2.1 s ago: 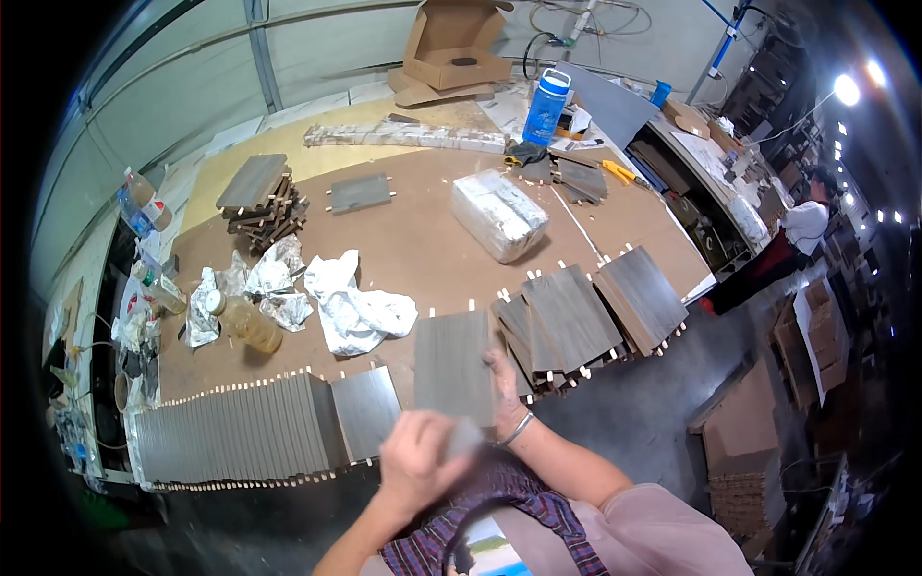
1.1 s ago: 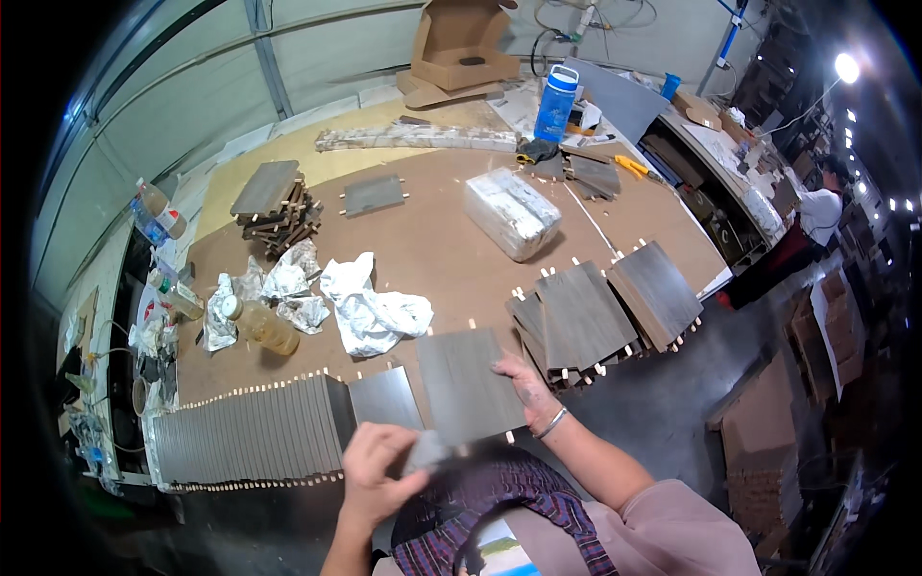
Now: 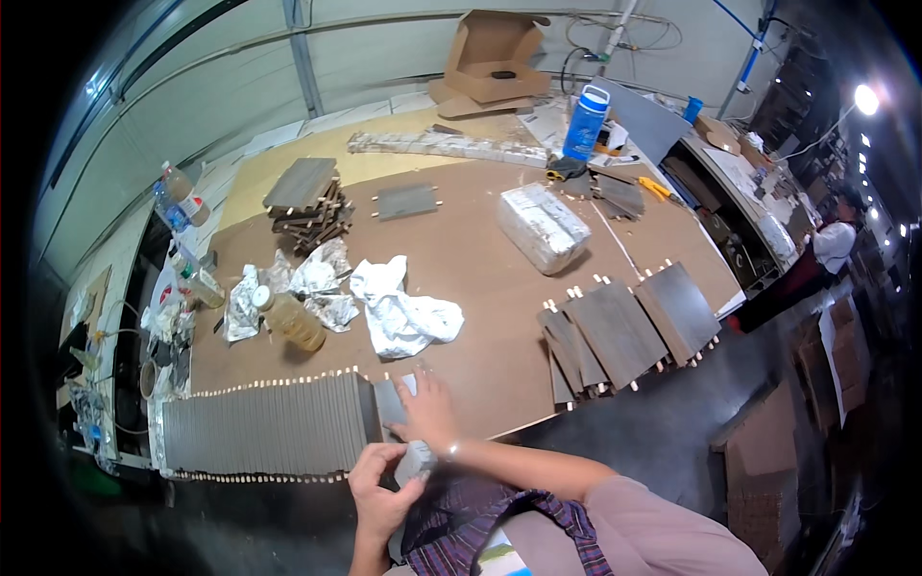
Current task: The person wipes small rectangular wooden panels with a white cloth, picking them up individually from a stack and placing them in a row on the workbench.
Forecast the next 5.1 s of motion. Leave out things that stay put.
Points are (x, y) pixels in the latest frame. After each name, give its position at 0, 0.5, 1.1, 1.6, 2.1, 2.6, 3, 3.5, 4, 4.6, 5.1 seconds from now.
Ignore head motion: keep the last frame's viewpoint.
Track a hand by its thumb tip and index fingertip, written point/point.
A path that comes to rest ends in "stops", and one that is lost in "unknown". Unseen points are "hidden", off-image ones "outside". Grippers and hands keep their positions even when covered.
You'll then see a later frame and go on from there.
small grey-white folded wiping pad: (415, 462) (426, 466) (518, 439) (491, 439) (435, 365) (421, 385) (418, 370) (485, 397) (453, 389) (465, 427) (447, 445)
grey wooden panel with dowels: (405, 408) (461, 395) (496, 389) (499, 396) (488, 433) (504, 410) (491, 433) (497, 430) (493, 441) (508, 407) (509, 394)
left hand: (419, 475)/(405, 451) (432, 478)/(417, 457) (505, 457)/(504, 428) (483, 458)/(482, 432) (440, 376)/(428, 355) (432, 404)/(419, 386) (425, 386)/(415, 362) (480, 403)/(477, 385) (460, 396)/(447, 382) (465, 438)/(453, 418) (440, 460)/(438, 434)
right hand: (394, 423)/(399, 377) (441, 419)/(447, 366) (523, 356)/(480, 341) (524, 357)/(478, 352) (495, 416)/(461, 399) (527, 384)/(492, 380) (508, 390)/(488, 384) (501, 381)/(465, 385) (520, 413)/(480, 399) (550, 349)/(488, 354) (540, 338)/(490, 346)

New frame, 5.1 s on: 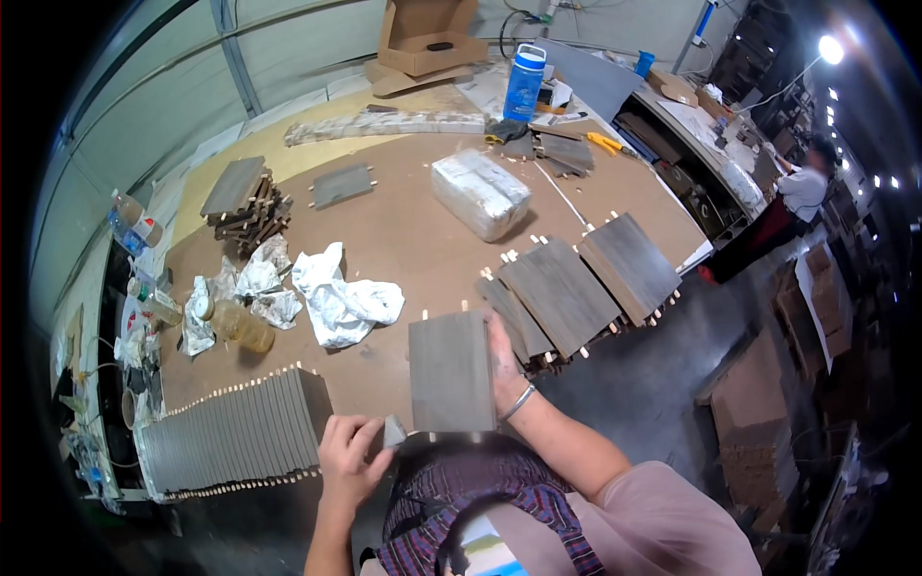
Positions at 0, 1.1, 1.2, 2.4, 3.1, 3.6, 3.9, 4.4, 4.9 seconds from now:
small grey-white folded wiping pad: (392, 432) (424, 399) (415, 388) (383, 421) (339, 490) (349, 467) (421, 453) (392, 392) (433, 372)
grey wooden panel with dowels: (452, 373) (440, 424) (441, 425) (559, 285) (556, 295) stops
grey wooden panel with dowels: hidden hidden hidden hidden (328, 411) (377, 398) (442, 382) (453, 393) (439, 425)
grey wooden panel with dowels: hidden hidden hidden hidden hidden (339, 403) (374, 391) stops
small bunch of grey wooden panels: hidden hidden hidden hidden (303, 419) (320, 410) (337, 410) stops
left hand: (389, 448)/(380, 422) (418, 415)/(406, 389) (409, 404)/(397, 379) (378, 430)/(372, 413) (347, 500)/(331, 486) (352, 476)/(340, 459) (413, 464)/(399, 438) (393, 403)/(383, 376) (433, 379)/(408, 361)
right hand: (480, 310)/(429, 325) (429, 367)/(397, 390) (430, 370)/(397, 392) (577, 263)/(578, 227) (316, 414)/(331, 425) (386, 390)/(382, 386) (459, 379)/(445, 367) (478, 394)/(451, 375) (438, 428)/(422, 390)

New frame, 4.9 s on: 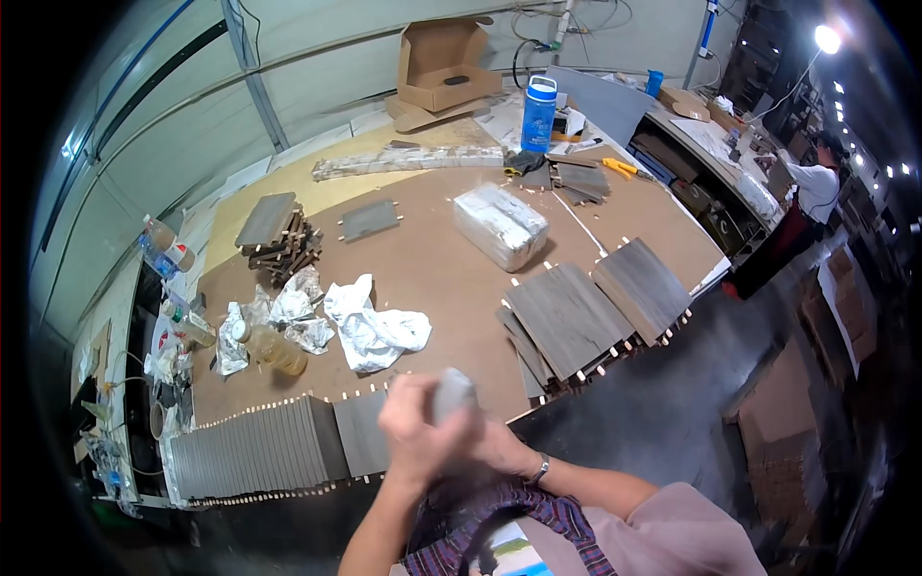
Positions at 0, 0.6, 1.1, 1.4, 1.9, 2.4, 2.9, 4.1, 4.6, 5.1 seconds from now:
small grey-white folded wiping pad: (454, 393) (429, 406) (498, 448) (459, 409) (470, 395) (490, 430) (477, 429) (401, 426) (379, 396) (435, 421)
grey wooden panel with dowels: (461, 444) (476, 435) (464, 425) (465, 437) (471, 423) (459, 375) (463, 373) (456, 424) (450, 440) (458, 422)
left hand: (454, 400)/(431, 383) (439, 418)/(421, 400) (483, 452)/(482, 428) (461, 424)/(450, 398) (462, 408)/(454, 380) (481, 447)/(476, 417) (465, 446)/(457, 418) (397, 425)/(400, 410) (388, 407)/(376, 393) (430, 417)/(431, 408)
right hand: (460, 447)/(445, 411) (485, 379)/(438, 387) (466, 381)/(428, 392) (462, 381)/(426, 402) (471, 370)/(440, 383) (479, 326)/(436, 334) (492, 322)/(444, 325) (474, 383)/(456, 387) (460, 398)/(449, 398) (469, 394)/(440, 409)

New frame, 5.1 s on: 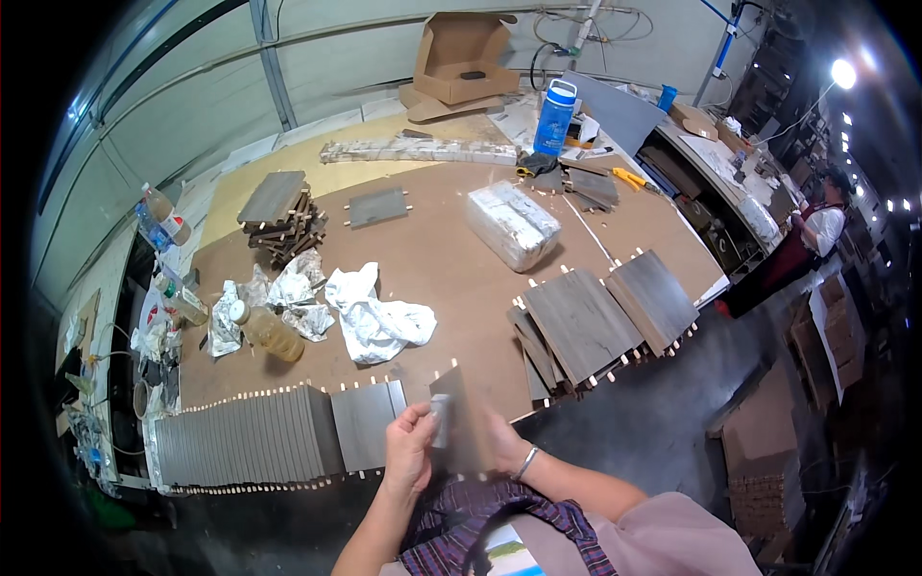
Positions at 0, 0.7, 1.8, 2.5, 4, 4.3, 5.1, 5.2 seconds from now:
small grey-white folded wiping pad: (439, 419) (392, 393) (376, 398) (451, 452) (440, 399) (453, 404) (302, 470) (295, 474)
grey wooden panel with dowels: (461, 420) (466, 427) (464, 412) (580, 311) stops
grey wooden panel with dowels: (398, 403) (398, 403) (398, 403) (398, 403) (468, 441) (480, 438) (376, 409) (363, 413)
left hand: (434, 415)/(435, 405) (402, 401)/(391, 391) (378, 416)/(374, 390) (446, 454)/(452, 438) (441, 406)/(427, 385) (447, 405)/(430, 389) (276, 465)/(297, 451) (275, 466)/(291, 451)
right hand: (473, 393)/(442, 407) (496, 402)/(456, 406) (492, 396)/(478, 381) (576, 385)/(557, 379) (481, 460)/(463, 429) (492, 458)/(473, 431) (405, 398)/(405, 381) (380, 414)/(379, 403)

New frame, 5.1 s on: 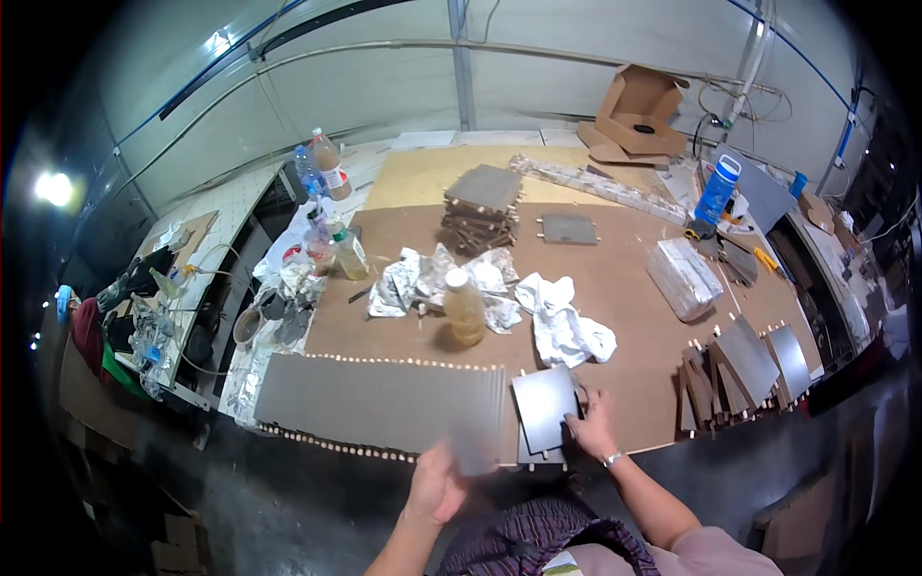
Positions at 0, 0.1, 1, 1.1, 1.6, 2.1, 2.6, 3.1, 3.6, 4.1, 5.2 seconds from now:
small grey-white folded wiping pad: (471, 449) (462, 452) (427, 362) (404, 352) (334, 306) (305, 326) (302, 330) (296, 328) (292, 328) (288, 327) (275, 310)
clear bottle with green label and white cap: (349, 252) (349, 252) (349, 252) (346, 255) (314, 262) (254, 311) (256, 306) (264, 281) (339, 264) stops
left hand: (445, 438)/(470, 430) (444, 440)/(465, 429) (342, 278)/(338, 259) (352, 271)/(346, 248) (313, 288)/(312, 262) (253, 324)/(251, 303) (248, 320)/(254, 300) (268, 309)/(266, 283) (350, 283)/(346, 259) (262, 319)/(259, 311) (247, 311)/(248, 309)
right hand: (574, 405)/(578, 390) (553, 414)/(553, 404) (442, 360)/(432, 360) (419, 351)/(414, 351) (342, 304)/(338, 313) (316, 326)/(316, 330) (310, 327)/(307, 328) (307, 324)/(306, 329) (310, 347)/(316, 342) (299, 320)/(297, 329) (283, 307)/(279, 316)

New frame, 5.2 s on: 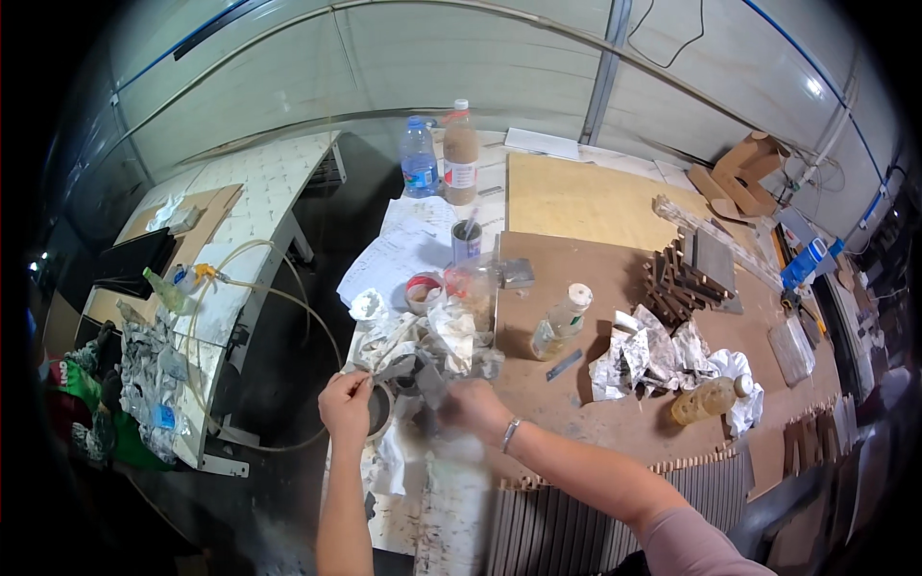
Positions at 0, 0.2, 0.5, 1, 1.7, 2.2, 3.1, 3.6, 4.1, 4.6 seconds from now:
small grey-white folded wiping pad: (431, 386) (428, 382) (418, 382) (426, 392) (449, 406) (473, 443) (642, 520) (706, 537) (768, 527) (794, 505)
grey wooden panel with dowels: (740, 466) (740, 466) (740, 466) (740, 466) (740, 466) (740, 466) (730, 464) (759, 497) (764, 490) (775, 469)
thin metal scraper blade: (392, 370) (397, 376) (404, 386) hidden hidden hidden hidden hidden hidden hidden
left hand: (367, 382)/(369, 378) (375, 399)/(376, 394) (386, 405)/(386, 402) (391, 397)/(390, 395) (437, 426)/(441, 404) (468, 469)/(481, 419) (637, 541)/(639, 516) (700, 552)/(703, 536) (753, 545)/(769, 524) (782, 521)/(797, 500)
right hand: (448, 381)/(439, 395) (441, 380)/(433, 393) (442, 386)/(435, 395) (444, 390)/(437, 400) (479, 408)/(462, 405) (674, 457)/(662, 448) (713, 483)/(734, 447) (778, 494)/(765, 483) (782, 470)/(766, 471) (790, 452)/(776, 451)

